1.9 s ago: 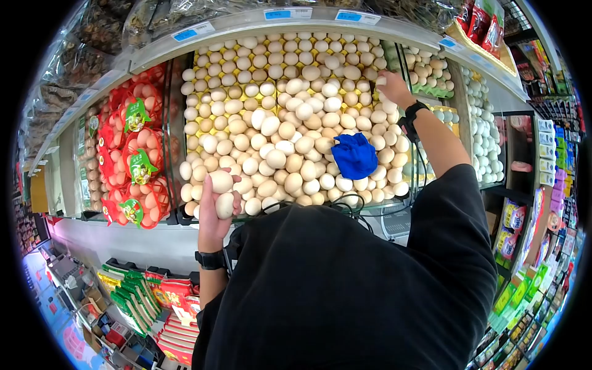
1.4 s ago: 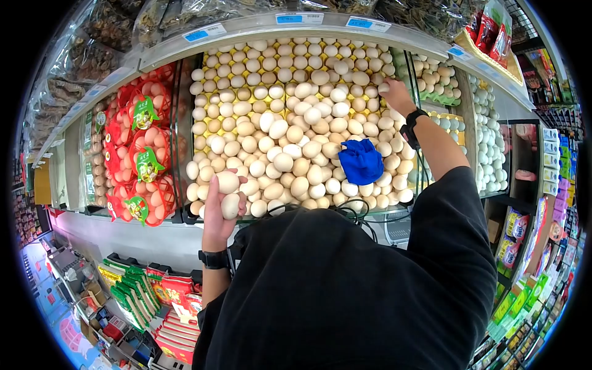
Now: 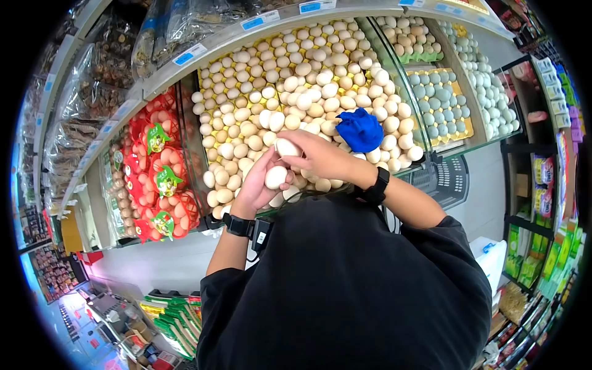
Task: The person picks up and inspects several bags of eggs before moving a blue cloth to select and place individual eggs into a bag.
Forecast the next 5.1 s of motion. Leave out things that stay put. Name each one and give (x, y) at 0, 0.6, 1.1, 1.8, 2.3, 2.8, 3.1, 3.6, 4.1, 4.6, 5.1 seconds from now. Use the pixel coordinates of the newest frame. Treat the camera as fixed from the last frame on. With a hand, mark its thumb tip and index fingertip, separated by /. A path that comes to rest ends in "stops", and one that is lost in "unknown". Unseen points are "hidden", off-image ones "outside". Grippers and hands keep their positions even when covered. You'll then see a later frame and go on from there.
large cream egg: (288, 148) (354, 149) (342, 163) (337, 193) (326, 180) (286, 122) (273, 107) (213, 52) (217, 45) (222, 46) (229, 50)
off-white egg: (276, 177) (224, 88) (210, 55) (207, 51) (211, 51) (255, 53) (255, 53) hidden hidden hidden hidden
left hand: (268, 144)/(288, 151) (218, 77)/(226, 80) (218, 52)/(212, 51) (216, 53)/(209, 50) (213, 51)/(210, 47) (266, 109)/(274, 90) (270, 122)/(280, 104) (219, 47)/(215, 46) (226, 45)/(218, 41) (225, 44)/(222, 44) (250, 63)/(251, 52)
right hand: (287, 158)/(279, 137) (344, 161)/(346, 136) (333, 176)/(344, 153) (329, 198)/(342, 186) (318, 189)/(331, 174) (285, 128)/(288, 116) (279, 113)/(279, 108) (311, 140)/(311, 132) (321, 147)/(319, 144) (334, 159)/(333, 154) (355, 176)/(355, 169)

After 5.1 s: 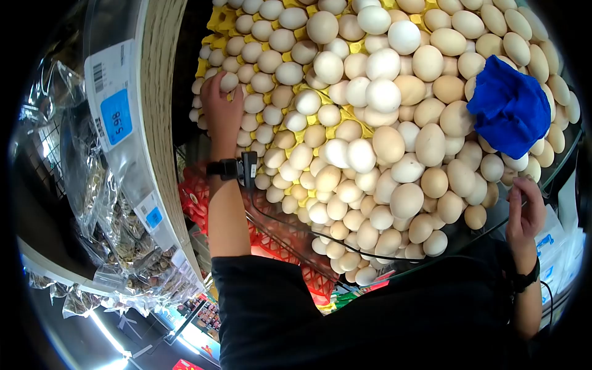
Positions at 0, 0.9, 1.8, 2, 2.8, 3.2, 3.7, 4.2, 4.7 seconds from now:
pale egg: (228, 81) (199, 105) hidden hidden hidden hidden hidden hidden hidden
off-white egg: hidden (222, 99) (216, 112) (206, 117) (223, 143) (232, 157) (236, 165) (234, 159) (233, 161)
left hand: (241, 82)/(227, 70) (205, 98)/(200, 98) (222, 114)/(210, 107) (213, 118)/(200, 111) (194, 128)/(190, 125) (234, 155)/(228, 148) (245, 178)/(235, 164) (246, 179)/(243, 163) (246, 182)/(238, 170)
right hand: (516, 190)/(514, 181) (497, 177)/(497, 174) (498, 182)/(498, 176) (497, 181)/(497, 176) (497, 180)/(497, 174) (496, 181)/(498, 175) (495, 186)/(498, 179) stops

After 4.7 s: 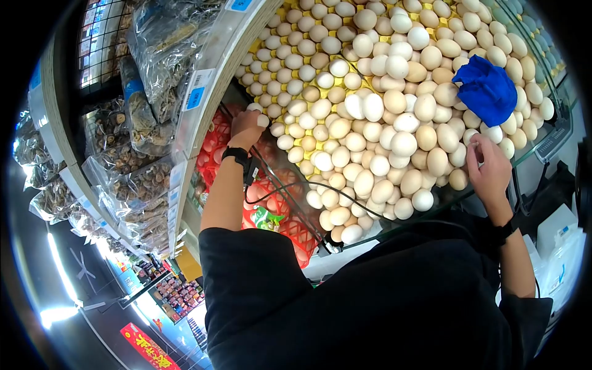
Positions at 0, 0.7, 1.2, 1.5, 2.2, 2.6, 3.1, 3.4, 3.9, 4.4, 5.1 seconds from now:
cream egg: hidden hidden hidden hidden (372, 2) outside (268, 18) (250, 43) (245, 44) hidden hidden
left hand: (263, 127)/(259, 115) (256, 112)/(252, 100) (254, 111)/(251, 97) (300, 139)/(293, 122) (338, 237)/(327, 230) (331, 224)/(322, 222) (334, 224)/(325, 223) (338, 226)/(329, 221) stops

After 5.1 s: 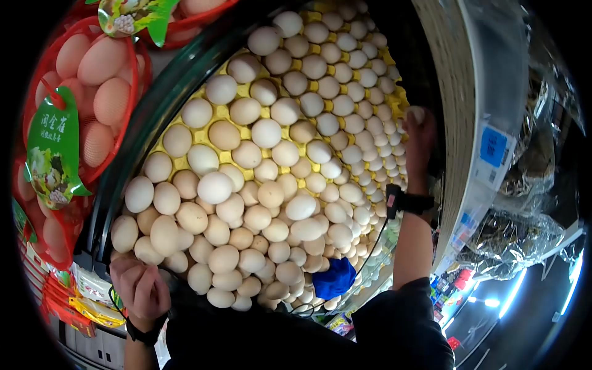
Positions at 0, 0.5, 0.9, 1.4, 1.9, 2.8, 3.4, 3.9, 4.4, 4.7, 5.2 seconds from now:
cream egg: (415, 115) (395, 63) hidden hidden hidden hidden hidden hidden hidden hidden hidden
cream egg: (352, 193) (352, 193) (352, 193) (359, 206) (409, 112) (399, 89) hidden hidden hidden hidden hidden
oval beige egg: (306, 229) (306, 229) (306, 229) (306, 229) (306, 229) (306, 229) (306, 229) (304, 232) (409, 125) (407, 103) (401, 89)
right hand: (410, 112)/(415, 107) (389, 56)/(395, 53) (391, 100)/(391, 93) (348, 201)/(352, 183) (408, 102)/(414, 102) (399, 86)/(408, 81) (348, 184)/(350, 164) (294, 243)/(310, 212) (400, 119)/(401, 114) (405, 95)/(408, 94) (393, 90)/(400, 87)

